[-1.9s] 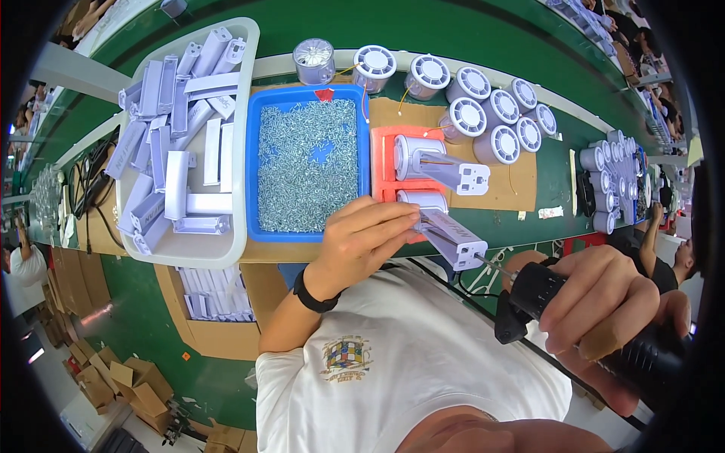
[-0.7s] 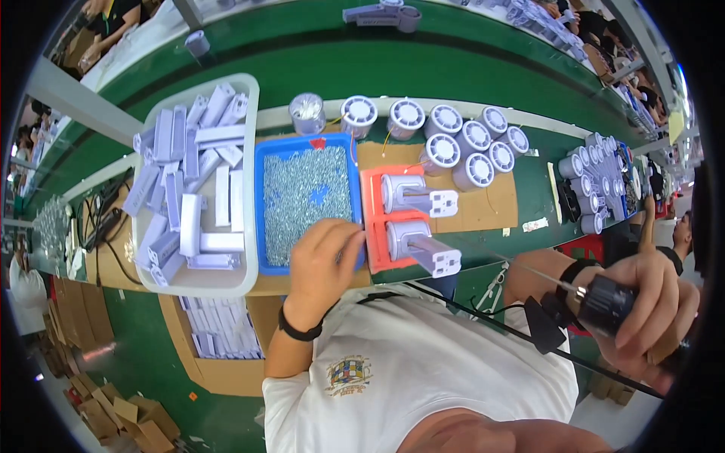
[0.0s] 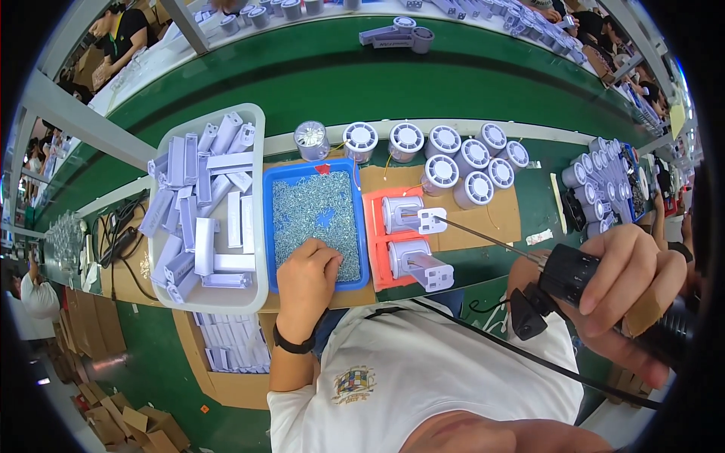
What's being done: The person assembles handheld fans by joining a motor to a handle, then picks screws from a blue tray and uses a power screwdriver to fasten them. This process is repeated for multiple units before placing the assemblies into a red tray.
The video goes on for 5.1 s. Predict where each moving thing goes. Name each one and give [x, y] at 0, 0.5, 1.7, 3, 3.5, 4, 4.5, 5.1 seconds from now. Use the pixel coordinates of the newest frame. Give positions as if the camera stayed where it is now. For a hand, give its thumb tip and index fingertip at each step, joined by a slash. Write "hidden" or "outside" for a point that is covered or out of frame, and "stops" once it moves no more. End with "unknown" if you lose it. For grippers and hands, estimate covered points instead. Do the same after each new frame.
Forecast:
black power screwdriver: [609, 294] [592, 282] [559, 226] [549, 245] [557, 243] [555, 244] [551, 258] [538, 261]
assembled lavender handheld fan: [411, 216] [411, 216] [411, 216] [411, 216] [411, 216] [413, 221] [419, 221] [428, 220]
left hand: [336, 258]/[335, 256] [371, 245]/[368, 238] [400, 237]/[397, 228] [398, 245]/[401, 231] [391, 244]/[396, 232] [393, 249]/[402, 224] [391, 244]/[392, 216] [395, 240]/[402, 208]

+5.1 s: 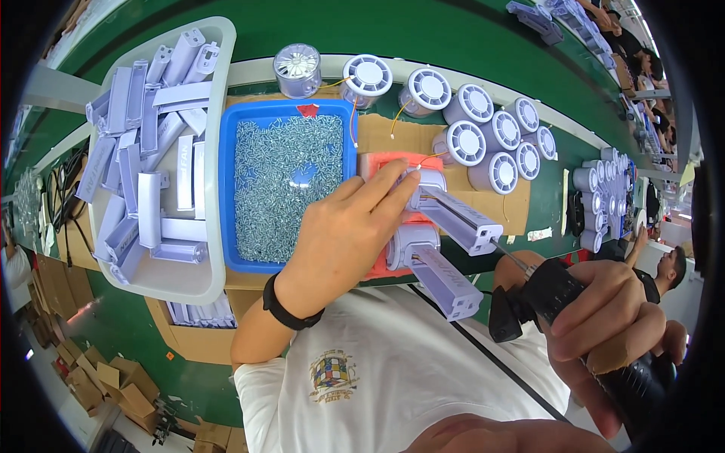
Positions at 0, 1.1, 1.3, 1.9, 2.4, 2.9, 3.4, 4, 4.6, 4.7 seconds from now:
black power screwdriver: [586, 331] [593, 313] [602, 322] [616, 327] [610, 311] [609, 301] [610, 299] [604, 302] [595, 312] [590, 309]
left hand: [392, 217]/[409, 180] [395, 217]/[410, 179] [397, 216]/[410, 180] [323, 226]/[320, 225] [394, 215]/[398, 210] [398, 216]/[398, 210] [397, 215]/[399, 211] [398, 218]/[404, 195] [398, 214]/[407, 189] [397, 213]/[407, 189]

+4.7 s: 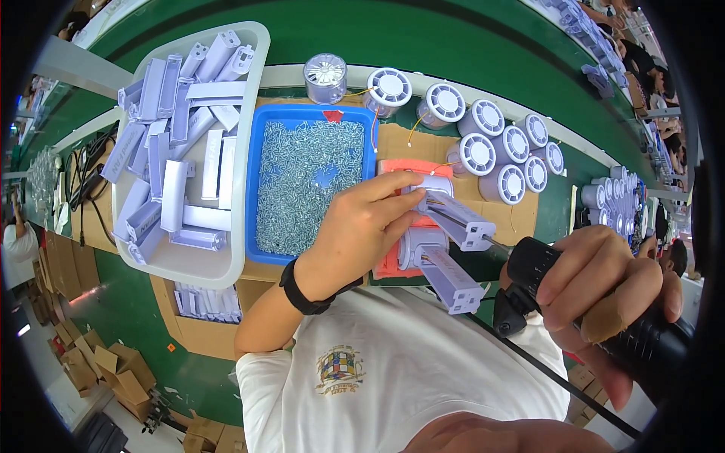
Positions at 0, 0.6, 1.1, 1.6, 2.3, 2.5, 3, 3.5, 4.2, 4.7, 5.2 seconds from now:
black power screwdriver: [585, 302] [605, 324] [606, 321] [607, 317] [612, 291] [613, 291] [610, 294] [591, 322] [585, 305] [634, 380] [549, 255]
assembled lavender handheld fan: [444, 210] [443, 208] [443, 208] [443, 208] [443, 208] [443, 208] [443, 208] [443, 209] [444, 205] [434, 194] [420, 188]
left hand: [410, 217]/[421, 194] [367, 178]/[369, 165] [333, 177]/[328, 177] [338, 199]/[333, 197] [404, 223]/[407, 214] [402, 222]/[406, 214] [405, 224]/[409, 213] [411, 219]/[419, 186] [413, 216]/[422, 187] [412, 209]/[416, 181] [393, 221]/[399, 191]

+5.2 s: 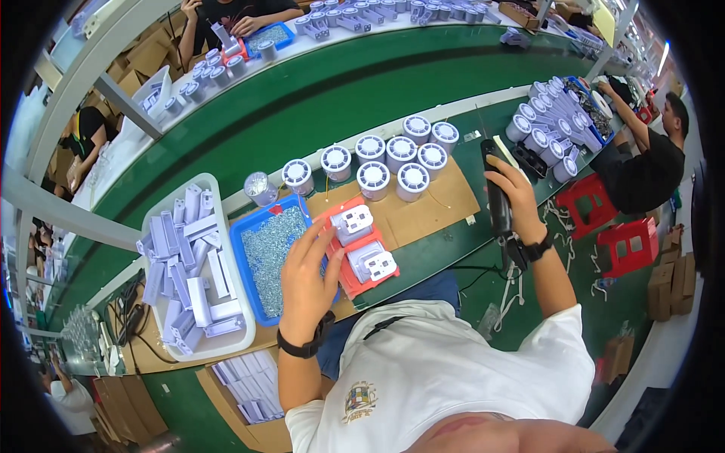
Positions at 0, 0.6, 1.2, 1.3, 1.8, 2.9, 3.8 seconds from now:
black power screwdriver: [498, 202] [480, 177] stops
assembled lavender handheld fan: [351, 223] [351, 223] [319, 103] [308, 84] [315, 91] [371, 88] [371, 88]
assembled lavender handheld fan: [370, 263] [370, 263] [280, 112] [274, 86] [297, 117] [348, 95] [348, 95]
lavender fan handle: [198, 301] [198, 301] [198, 301] [198, 301] [203, 290] [477, 222] [421, 256]
round lavender fan motor head: [373, 180] [373, 180] [373, 180] [373, 180] [373, 180] [373, 180] [324, 249]
left hand: [341, 253]/[333, 231] [352, 277]/[344, 248] [348, 287]/[336, 251] [331, 296]/[319, 260] [210, 312]/[196, 304] [371, 206]/[364, 172] [289, 236]/[306, 227]
right hand: [492, 192]/[492, 173] [419, 254]/[392, 242] [274, 79]/[296, 63] [274, 68]/[294, 58] [295, 132]/[297, 116] [480, 241]/[481, 219] [428, 277]/[426, 248]

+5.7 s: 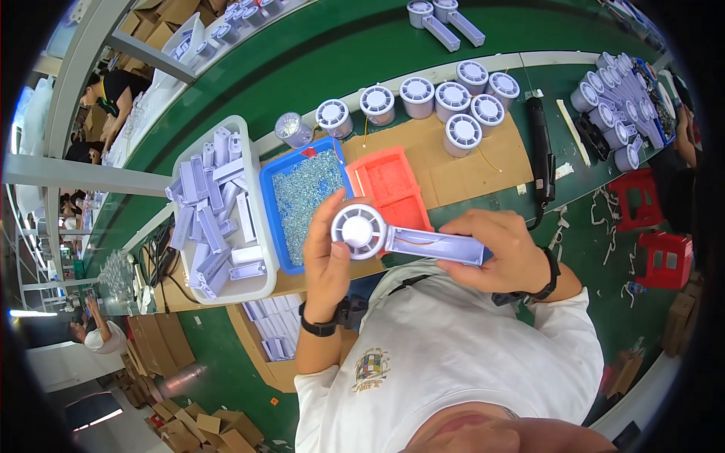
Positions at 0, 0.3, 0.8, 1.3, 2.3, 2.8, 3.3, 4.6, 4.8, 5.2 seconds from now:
lavender fan handle: [435, 246] [430, 259] [424, 265] [426, 258] [426, 259] [428, 255] [417, 285] [383, 171] [390, 173] [390, 173]
round lavender fan motor head: [359, 229] [360, 228] [361, 229] [364, 226] [366, 227] [367, 228] [373, 242] [379, 175] stops
round lavender fan motor head: [462, 135] [462, 135] [462, 135] [462, 135] [462, 135] [462, 135] [462, 135] [462, 135] [462, 135] [495, 182]
left hand: [359, 247]/[341, 194] [369, 247]/[357, 196] [352, 256]/[353, 205] [354, 251]/[358, 207] [364, 254]/[359, 204] [399, 265]/[367, 222] [400, 296]/[377, 236] [390, 223]/[358, 176] [385, 228]/[353, 185] [404, 270]/[376, 228]
right hand: [449, 264]/[446, 233] [418, 273]/[422, 240] [408, 278]/[416, 246] [408, 274]/[415, 238] [404, 275]/[414, 239] [407, 271]/[417, 238] [409, 287]/[395, 237] [398, 195]/[385, 158] [443, 169]/[451, 129] [481, 209]/[489, 155]

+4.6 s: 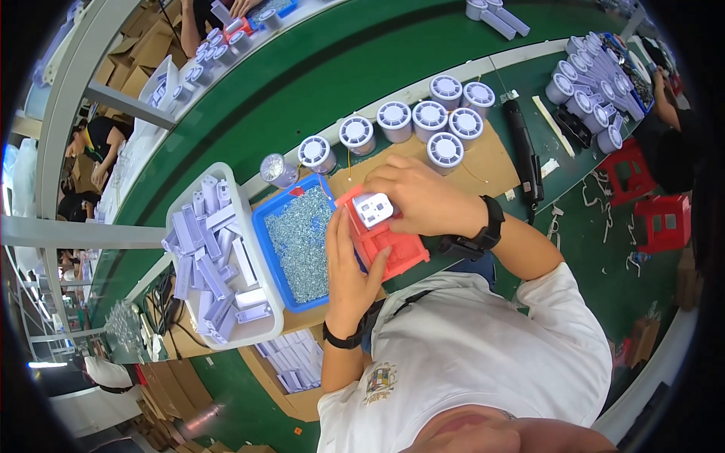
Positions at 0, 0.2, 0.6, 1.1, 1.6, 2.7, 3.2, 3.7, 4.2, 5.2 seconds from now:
round lavender fan motor head: [444, 153] [444, 153] [477, 207] [293, 384] [278, 384] [282, 349] [292, 333] [299, 329] [300, 333] [337, 348]
lavender fan handle: [254, 313] [254, 313] [254, 313] [254, 313] [250, 321] [358, 324] [342, 329] [351, 329] [353, 333] [409, 346]
left hand: [386, 251]/[348, 211] [382, 257]/[345, 221] [406, 296]/[373, 262] [327, 393]/[273, 351] [294, 400]/[262, 348] [295, 369]/[273, 310] [316, 350]/[274, 312] [332, 334]/[287, 314] [345, 338]/[293, 319] [390, 350]/[341, 333]
right hand: [390, 223]/[373, 190] [430, 192]/[433, 151] [473, 227]/[473, 175] [271, 311]/[258, 303] [265, 330]/[262, 318] [390, 322]/[365, 320] [357, 342]/[338, 319] [349, 343]/[340, 320] [348, 342]/[347, 318] [387, 327]/[352, 316]

